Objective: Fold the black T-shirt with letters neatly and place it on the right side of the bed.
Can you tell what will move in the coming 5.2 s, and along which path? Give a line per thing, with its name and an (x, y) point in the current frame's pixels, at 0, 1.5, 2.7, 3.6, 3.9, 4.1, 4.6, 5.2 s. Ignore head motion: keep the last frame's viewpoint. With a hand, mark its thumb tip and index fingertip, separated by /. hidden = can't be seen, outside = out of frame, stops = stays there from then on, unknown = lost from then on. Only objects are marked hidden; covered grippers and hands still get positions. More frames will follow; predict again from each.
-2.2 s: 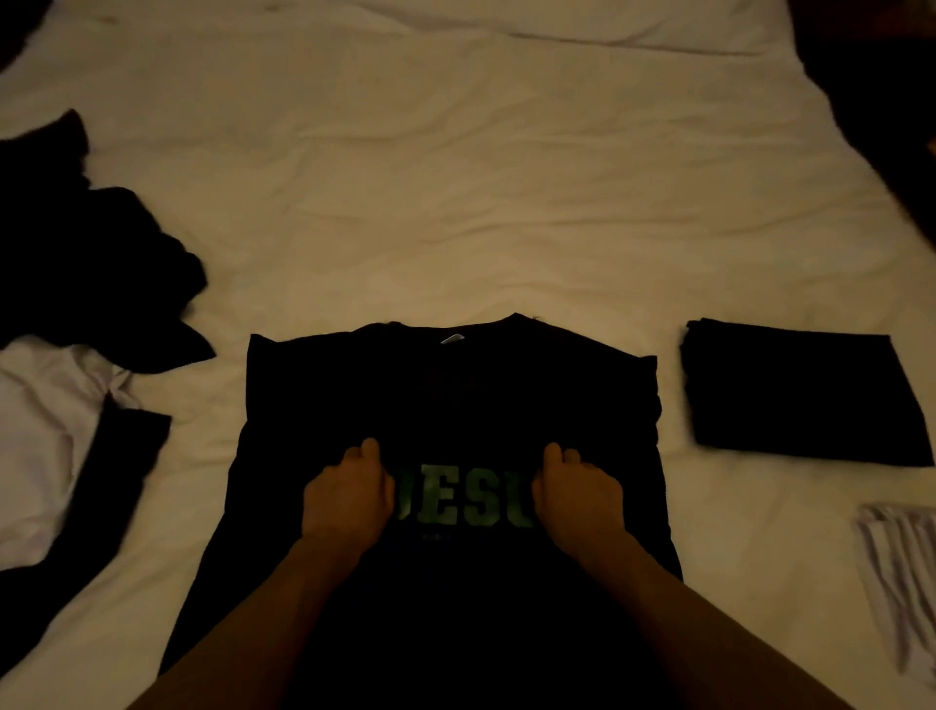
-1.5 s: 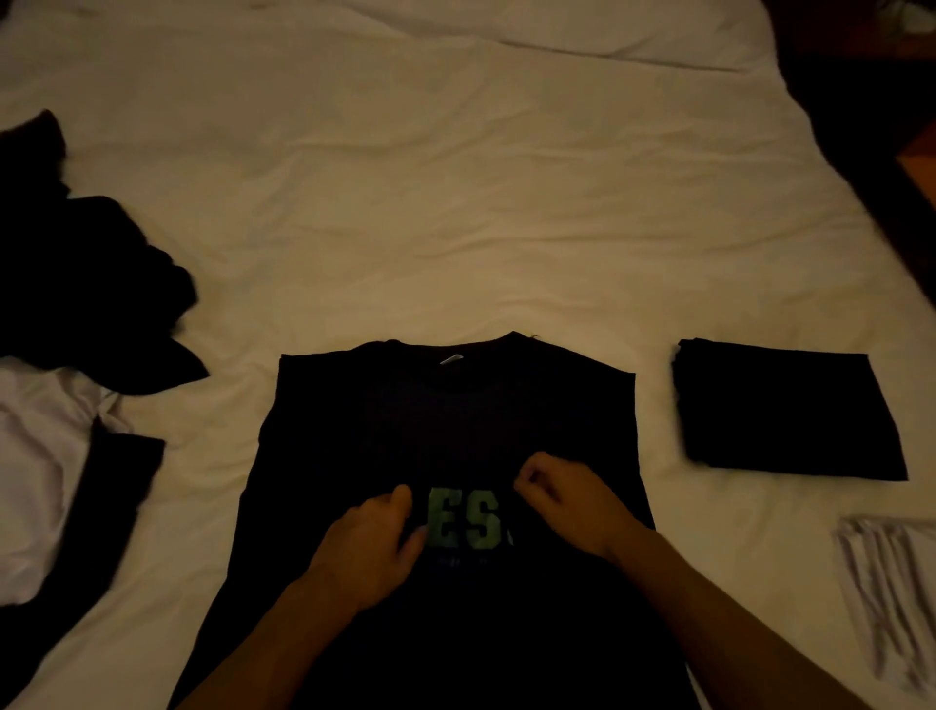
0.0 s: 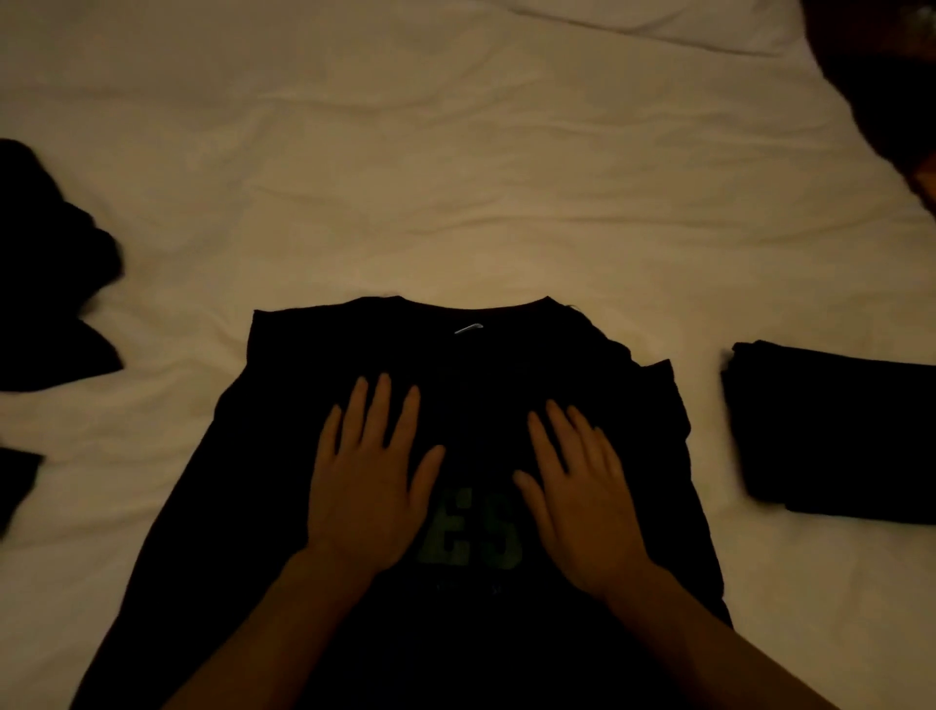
black T-shirt with green letters: (439, 534) (442, 490) outside outside outside outside outside outside
left hand: (432, 445)/(406, 398) (355, 328)/(343, 329) outside (202, 468)/(197, 481) (183, 480)/(194, 477) (200, 497)/(209, 479) (200, 510)/(178, 522) (153, 470)/(139, 481)
right hand: (521, 464)/(539, 418) (561, 348)/(569, 336) outside/(662, 663) (691, 503)/(679, 506) (705, 532)/(704, 516) (712, 497)/(714, 487) (698, 525)/(704, 542) (692, 511)/(694, 523)

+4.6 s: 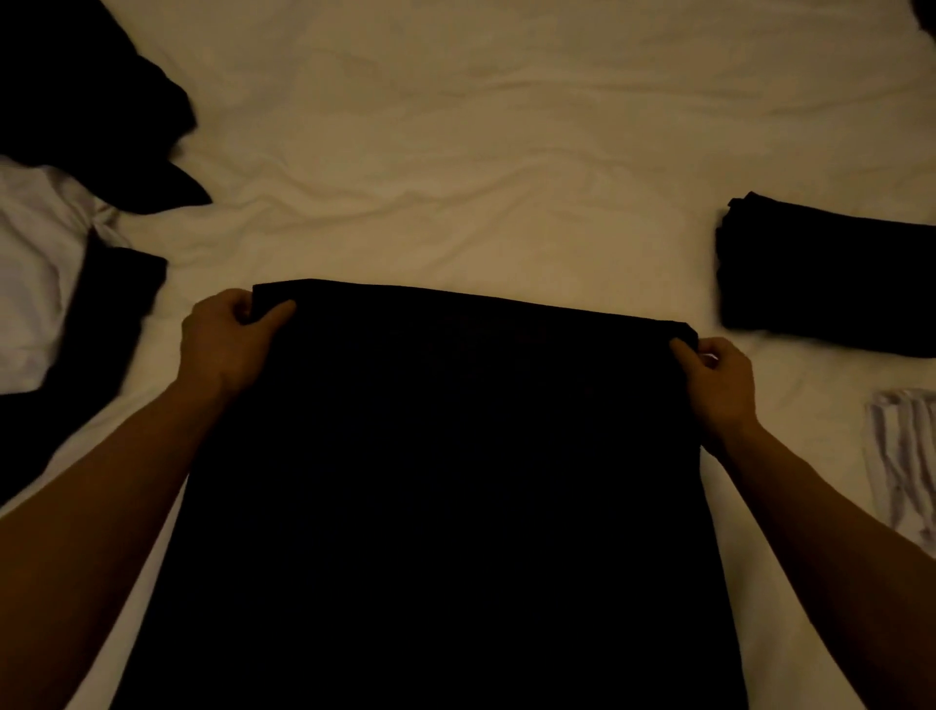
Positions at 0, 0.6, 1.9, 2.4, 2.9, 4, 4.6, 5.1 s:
black T-shirt with green letters: (446, 512) (451, 514) (451, 478) (457, 489) (460, 417) (454, 516) (446, 518) (440, 524)
left hand: (293, 298)/(274, 314) (257, 266)/(245, 277) (412, 329)/(392, 292) (287, 290)/(282, 309) (286, 185)/(292, 177) (211, 420)/(245, 397) (252, 389)/(231, 371) (254, 380)/(206, 333)
right hand: (673, 338)/(677, 352) (669, 324)/(670, 336) (513, 335)/(542, 297) (652, 346)/(658, 350) (670, 229)/(678, 215) (694, 442)/(671, 423) (676, 383)/(685, 376) (647, 373)/(672, 342)

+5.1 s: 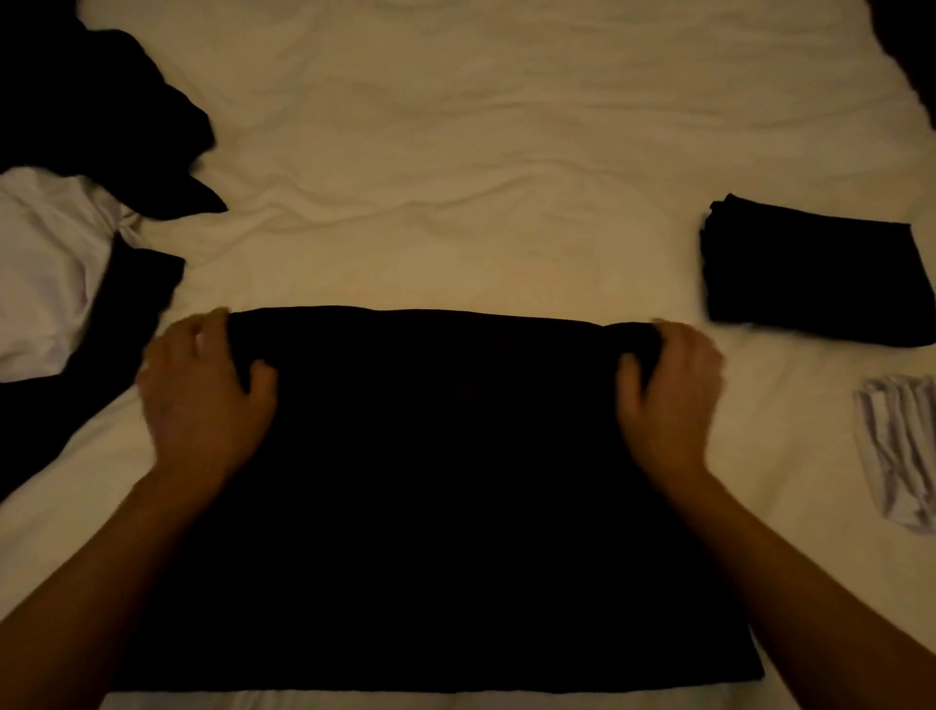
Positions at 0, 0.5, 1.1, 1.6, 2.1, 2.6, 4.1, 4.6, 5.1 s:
black T-shirt with green letters: (439, 505) (455, 505) (444, 508) (450, 441) (448, 442) (454, 446) (441, 506) (441, 506) (450, 503)
left hand: (263, 362)/(220, 321) (404, 365)/(395, 330) (276, 334)/(280, 343) (281, 269)/(243, 255) (476, 334)/(467, 285) (293, 283)/(235, 265) (373, 438)/(359, 396) (272, 473)/(225, 431) (241, 433)/(246, 448)
right hand: (635, 355)/(659, 327) (544, 356)/(578, 330) (652, 359)/(648, 355) (663, 317)/(695, 315) (481, 316)/(499, 276) (643, 338)/(687, 321) (567, 434)/(575, 400) (627, 473)/(666, 447) (665, 463)/(667, 447)

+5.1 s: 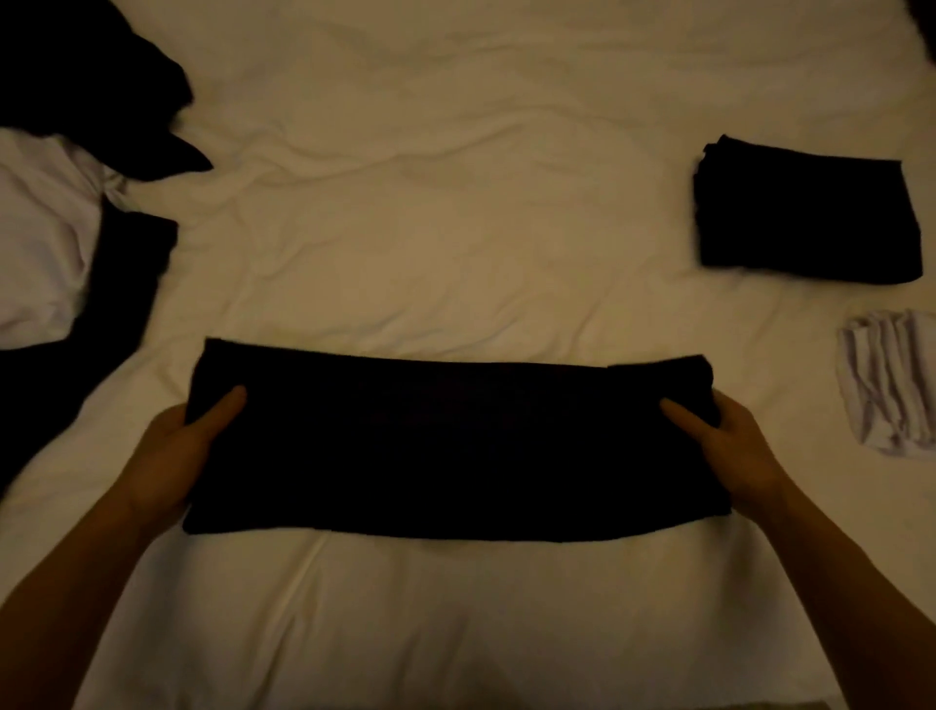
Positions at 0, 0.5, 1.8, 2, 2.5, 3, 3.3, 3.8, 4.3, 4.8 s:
black T-shirt with green letters: (456, 447) (459, 421) (448, 430) (448, 430) (458, 432) (448, 437) (438, 430) (320, 427) (340, 427) (330, 433)
left hand: (253, 389)/(258, 404) (270, 408)/(213, 419) (328, 398)/(305, 364) (284, 394)/(254, 361) (241, 379)/(257, 402) (473, 430)/(471, 404) (485, 433)/(483, 391) (272, 370)/(318, 379) (266, 382)/(274, 395) (218, 404)/(227, 423)
right hand: (659, 400)/(660, 388) (657, 397)/(687, 402) (626, 402)/(647, 377) (637, 395)/(670, 372) (681, 412)/(670, 428) (682, 422)/(673, 420) (663, 396)/(647, 374) (292, 389)/(322, 365) (225, 471)/(251, 417) (398, 421)/(432, 377)

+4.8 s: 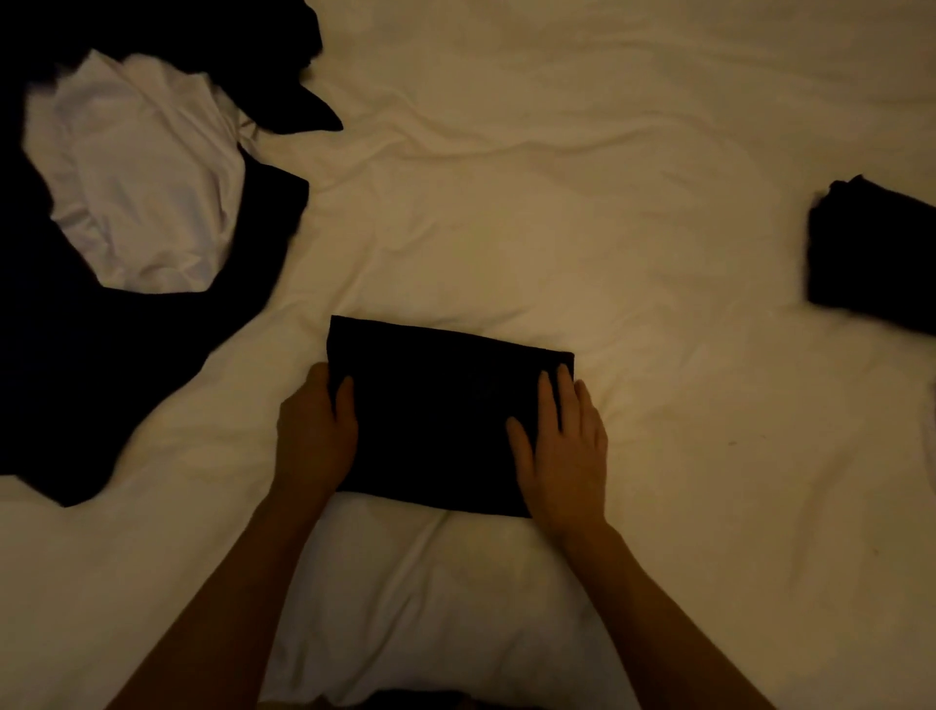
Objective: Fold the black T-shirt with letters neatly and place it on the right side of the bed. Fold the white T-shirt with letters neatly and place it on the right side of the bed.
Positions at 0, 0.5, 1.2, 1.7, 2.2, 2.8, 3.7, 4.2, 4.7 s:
black T-shirt with green letters: (443, 419) (443, 417) (447, 418) (490, 409) (918, 283) outside (890, 277) (882, 256) (882, 256)
left hand: (344, 376)/(348, 396) (337, 378)/(316, 367) (373, 379)/(331, 370) (430, 348)/(428, 336) (927, 148)/(866, 141) outside (893, 231)/(836, 194) (916, 201)/(848, 194) (498, 40)/(488, 35)
right hand: (517, 417)/(545, 377) (527, 406)/(557, 373) (542, 402)/(579, 381) (596, 408)/(604, 396) outside outside outside outside (708, 60)/(679, 37)

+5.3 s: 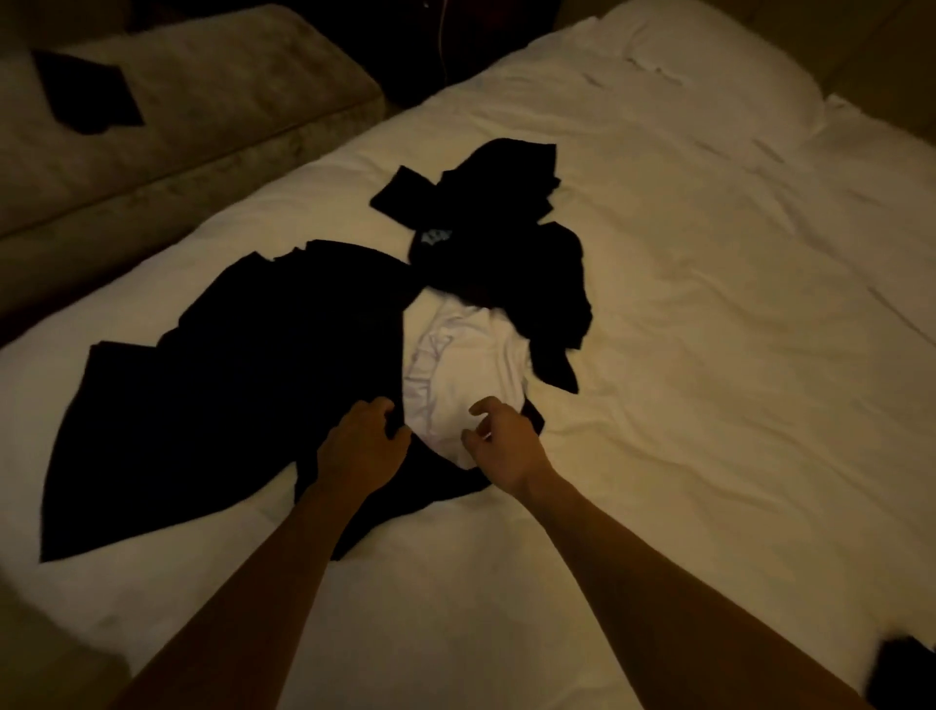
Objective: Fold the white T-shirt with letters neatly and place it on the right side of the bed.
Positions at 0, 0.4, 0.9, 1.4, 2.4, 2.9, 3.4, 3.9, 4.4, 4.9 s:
white T-shirt with letters: (464, 375) (464, 377) (498, 360) (726, 393) outside outside outside outside outside outside
left hand: (405, 422)/(388, 403) (397, 427)/(382, 407) (516, 376)/(501, 375) (867, 268)/(866, 322) unknown
right hand: (464, 430)/(472, 413) (448, 424)/(480, 426) (551, 346)/(537, 347) outside unknown

